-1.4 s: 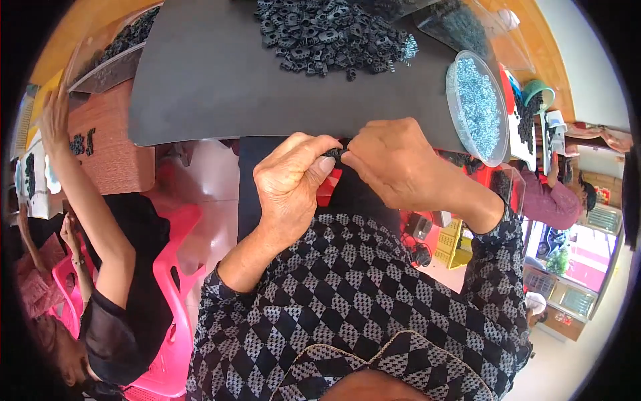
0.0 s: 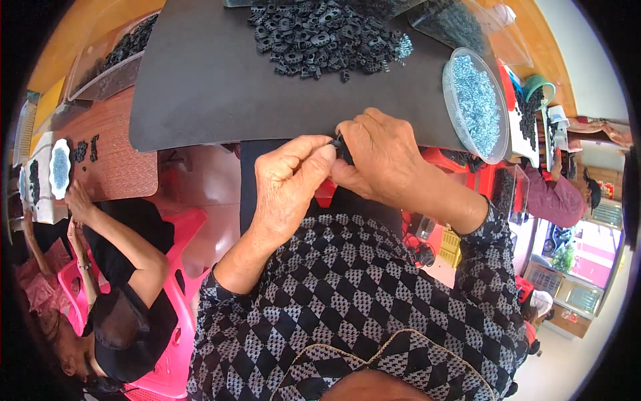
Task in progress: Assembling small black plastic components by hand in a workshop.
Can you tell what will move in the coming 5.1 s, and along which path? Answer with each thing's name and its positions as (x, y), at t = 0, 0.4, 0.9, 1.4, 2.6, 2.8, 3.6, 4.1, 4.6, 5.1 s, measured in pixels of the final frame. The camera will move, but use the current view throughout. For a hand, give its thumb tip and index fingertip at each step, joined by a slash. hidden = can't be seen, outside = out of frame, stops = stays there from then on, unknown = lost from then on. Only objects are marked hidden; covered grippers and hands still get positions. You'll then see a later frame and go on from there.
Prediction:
black plastic component: (340, 147) (335, 150) (457, 48) hidden hidden hidden hidden hidden hidden hidden
small metal spring: hidden hidden hidden hidden (381, 73) (388, 76) (392, 81) (392, 84) (376, 101) (362, 99)
left hand: (325, 150)/(331, 145) (326, 150)/(332, 144) (350, 114)/(365, 99) (348, 106)/(364, 87) (355, 89)/(360, 72) (356, 99)/(357, 88) (354, 86)/(355, 75) (361, 94)/(361, 89) (351, 87)/(353, 79) (347, 96)/(349, 84)
right hand: (339, 161)/(346, 137) (333, 164)/(348, 154) (450, 60)/(451, 36) outside (386, 81)/(395, 80) (393, 84)/(401, 81) (396, 90)/(402, 87) (397, 92)/(402, 90) (386, 111)/(391, 102) (375, 108)/(379, 97)

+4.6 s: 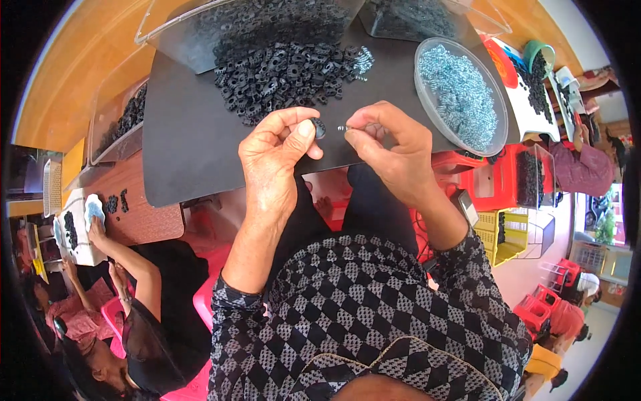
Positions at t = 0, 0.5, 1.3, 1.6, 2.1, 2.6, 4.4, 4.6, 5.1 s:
black plastic housing: (317, 128) (310, 137) (311, 150) (310, 158) (307, 164) (300, 162) (293, 152) (285, 158) (277, 163)
small metal spring: (342, 128) (324, 132) (314, 147) (311, 150) (306, 156) (301, 161) (296, 149) (287, 156) (278, 161)
small black plastic insert: hidden hidden hidden hidden hidden hidden (307, 157) (298, 161) (289, 164)
left hand: (312, 123)/(315, 114) (308, 134)/(311, 121) (315, 160)/(310, 143) (313, 163)/(312, 149) (310, 168)/(305, 153) (301, 169)/(296, 154) (297, 161)/(288, 146) (292, 163)/(281, 150) (284, 167)/(271, 153)
right hand: (353, 134)/(355, 125) (338, 137)/(337, 126) (331, 145)/(322, 135) (328, 150)/(319, 143) (319, 163)/(316, 154) (346, 115)/(344, 105) (312, 164)/(314, 153) (304, 168)/(309, 154) (295, 176)/(307, 171)

